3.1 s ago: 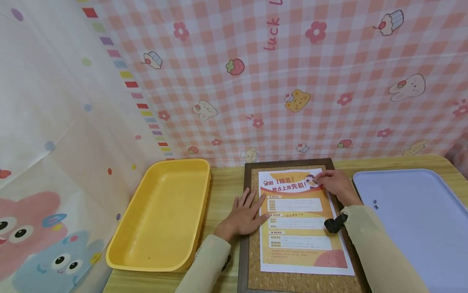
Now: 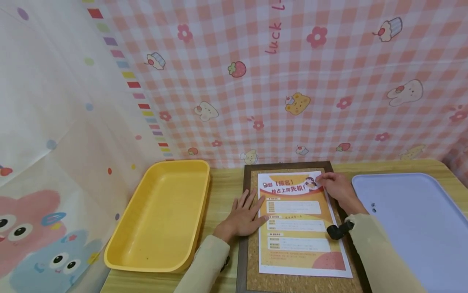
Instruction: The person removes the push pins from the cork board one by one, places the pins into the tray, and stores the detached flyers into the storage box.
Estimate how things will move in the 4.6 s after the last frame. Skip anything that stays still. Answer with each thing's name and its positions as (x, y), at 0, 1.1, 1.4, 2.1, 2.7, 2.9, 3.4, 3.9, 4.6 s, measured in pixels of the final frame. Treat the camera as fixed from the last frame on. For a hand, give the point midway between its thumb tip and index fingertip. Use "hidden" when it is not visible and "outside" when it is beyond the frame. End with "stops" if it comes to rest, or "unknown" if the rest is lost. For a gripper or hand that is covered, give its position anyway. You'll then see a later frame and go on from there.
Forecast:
small metal push pin: (316, 180) (337, 183) (346, 185) (362, 189) (374, 196) (376, 198) stops
right hand: (313, 177) (330, 178) (338, 180) (353, 184) (364, 192) (367, 194) (368, 197) stops

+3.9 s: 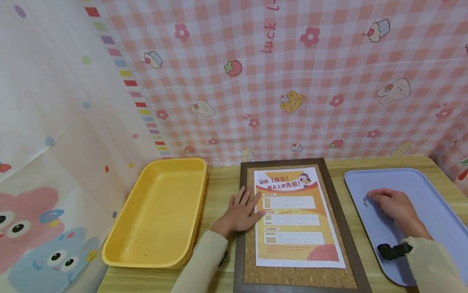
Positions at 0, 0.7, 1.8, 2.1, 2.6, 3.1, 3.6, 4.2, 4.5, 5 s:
right hand: (363, 192) (363, 192) (356, 186) (344, 180) (322, 174) (305, 174) (293, 176) (282, 176) (275, 179) (266, 179)

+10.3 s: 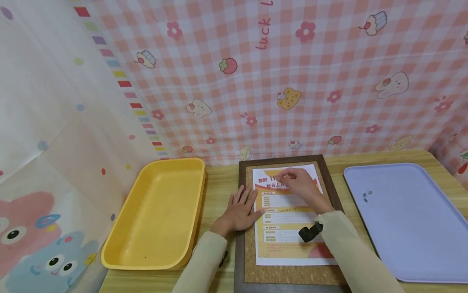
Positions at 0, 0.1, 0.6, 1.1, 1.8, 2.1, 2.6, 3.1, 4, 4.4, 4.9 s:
small metal push pin: (276, 178) (280, 178) (294, 177) (312, 177) (334, 177) (344, 178) (354, 181) (366, 184) (365, 189) stops
right hand: (274, 176) (277, 176) (290, 175) (307, 175) (327, 174) (336, 175) (346, 177) (357, 181) (358, 185) stops

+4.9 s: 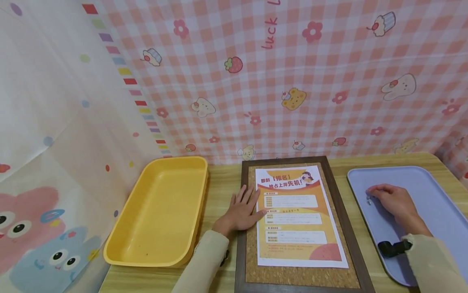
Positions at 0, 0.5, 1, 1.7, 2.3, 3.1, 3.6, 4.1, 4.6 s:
right hand: (362, 188) (362, 188) (363, 187) (342, 177) (321, 173) (314, 171) stops

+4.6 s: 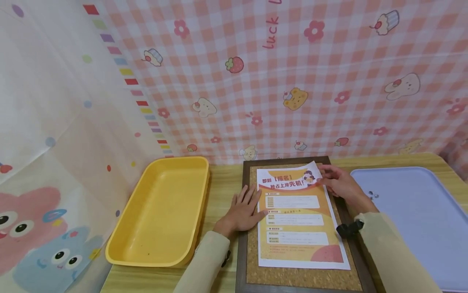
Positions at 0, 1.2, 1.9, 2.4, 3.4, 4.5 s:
orange and white flyer: (298, 213) (298, 212) (295, 206) (291, 203) (283, 201) (234, 204)
left hand: (261, 196) (263, 196) (261, 194) (257, 193) (247, 192) (204, 198)
right hand: (313, 171) (312, 193) (312, 189) (310, 188) (304, 183) (261, 186)

